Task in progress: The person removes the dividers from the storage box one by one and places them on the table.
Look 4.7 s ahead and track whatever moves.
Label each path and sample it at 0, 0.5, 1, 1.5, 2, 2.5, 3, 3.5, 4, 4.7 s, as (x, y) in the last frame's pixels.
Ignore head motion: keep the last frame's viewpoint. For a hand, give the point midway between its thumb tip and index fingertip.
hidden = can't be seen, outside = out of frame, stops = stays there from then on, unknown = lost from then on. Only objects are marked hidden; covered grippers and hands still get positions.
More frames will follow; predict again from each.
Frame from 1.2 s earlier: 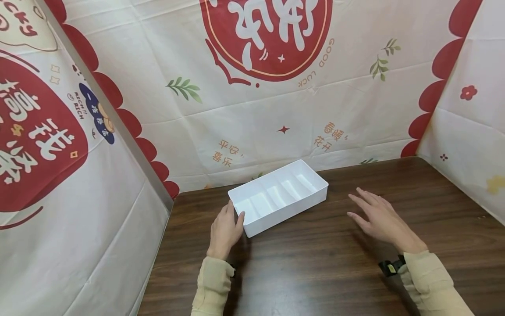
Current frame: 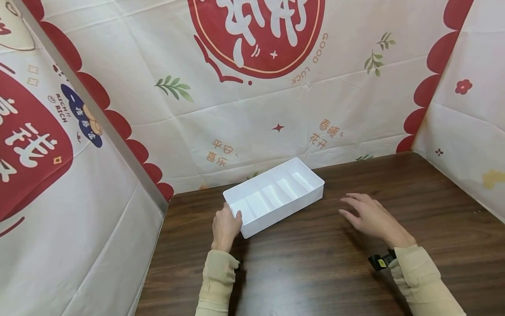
white plastic storage box: (274, 197) (273, 198) (275, 200) (283, 206) (285, 207) stops
white plastic divider: (296, 183) (296, 183) (296, 183) (296, 183) (296, 183) (296, 183) (296, 183) (296, 183) (310, 202) (310, 203)
left hand: (241, 208) (242, 214) (243, 216) (245, 217) stops
right hand: (349, 207) (349, 204) (350, 204) (351, 204) (348, 204) (342, 203) (332, 198) (323, 195) (318, 192) (318, 194)

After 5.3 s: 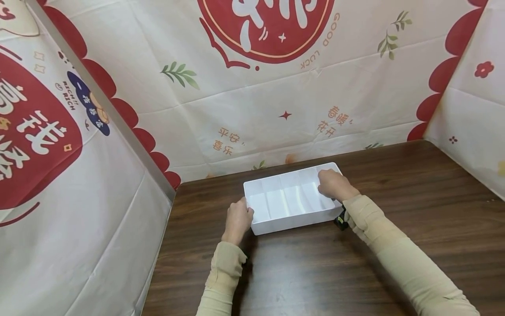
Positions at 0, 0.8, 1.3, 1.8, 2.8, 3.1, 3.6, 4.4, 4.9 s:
white plastic divider: (323, 192) (323, 192) (324, 192) (323, 191) (328, 193) (330, 192) (335, 193) stops
left hand: (256, 206) (256, 205) (255, 206) (256, 208) (261, 205) (289, 196) (334, 209) (329, 216) (327, 216)
right hand: (331, 188) (332, 188) (332, 187) (331, 187) (332, 188) (334, 189) (335, 192) (340, 194) (339, 194)

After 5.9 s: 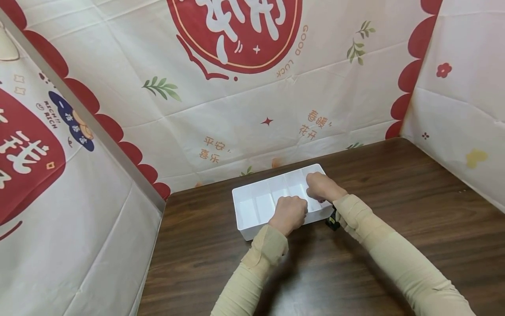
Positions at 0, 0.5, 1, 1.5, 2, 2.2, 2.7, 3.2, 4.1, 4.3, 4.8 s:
white plastic divider: (308, 193) (308, 193) (309, 192) (309, 191) (309, 190) (310, 191) (312, 191) (312, 191) (311, 189) (311, 189) (316, 167)
left hand: (310, 215) (310, 216) (310, 216) (311, 215) (311, 215) (311, 216) (309, 216) (310, 215) (315, 215) (315, 215) (321, 218)
right hand: (321, 193) (318, 193) (318, 193) (320, 191) (320, 191) (320, 191) (322, 191) (320, 195) (323, 195) (323, 192) (327, 167)

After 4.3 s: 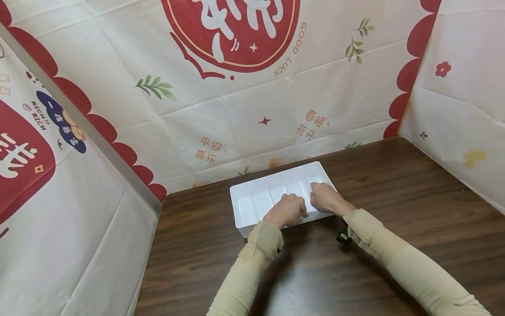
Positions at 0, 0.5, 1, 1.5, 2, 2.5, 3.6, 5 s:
white plastic divider: (309, 190) (314, 168) (326, 167) (343, 168) (357, 169) (364, 179) (368, 190) (367, 193)
left hand: (313, 216) (320, 219) (321, 221) (322, 218) (314, 216) (302, 216) (283, 222) (286, 227)
right hand: (321, 193) (325, 168) (338, 167) (355, 168) (370, 170) (375, 180) (384, 195) (368, 187)

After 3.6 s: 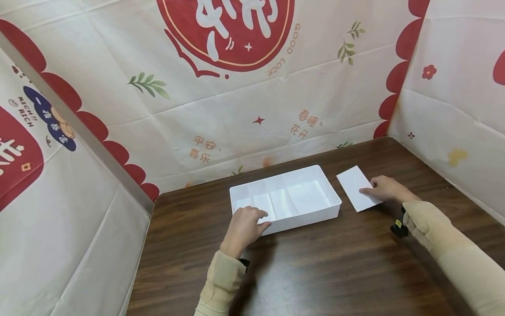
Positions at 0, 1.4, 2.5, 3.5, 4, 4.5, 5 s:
white plastic divider: (292, 197) (292, 197) (286, 198) (285, 196) (284, 195) stops
right hand: (375, 192) (360, 185) (297, 193) stops

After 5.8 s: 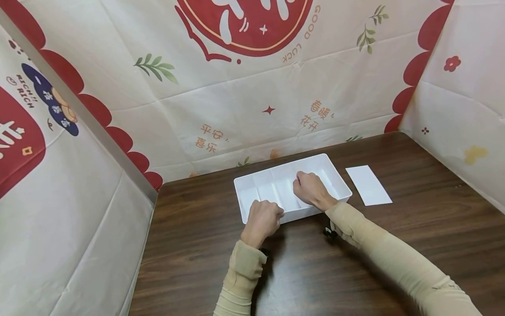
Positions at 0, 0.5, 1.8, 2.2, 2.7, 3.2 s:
white plastic divider: (298, 186) (299, 186) (305, 176) (325, 167) (350, 167) (374, 169)
right hand: (307, 184) (308, 183) (316, 166) (336, 158) (362, 156) (389, 160)

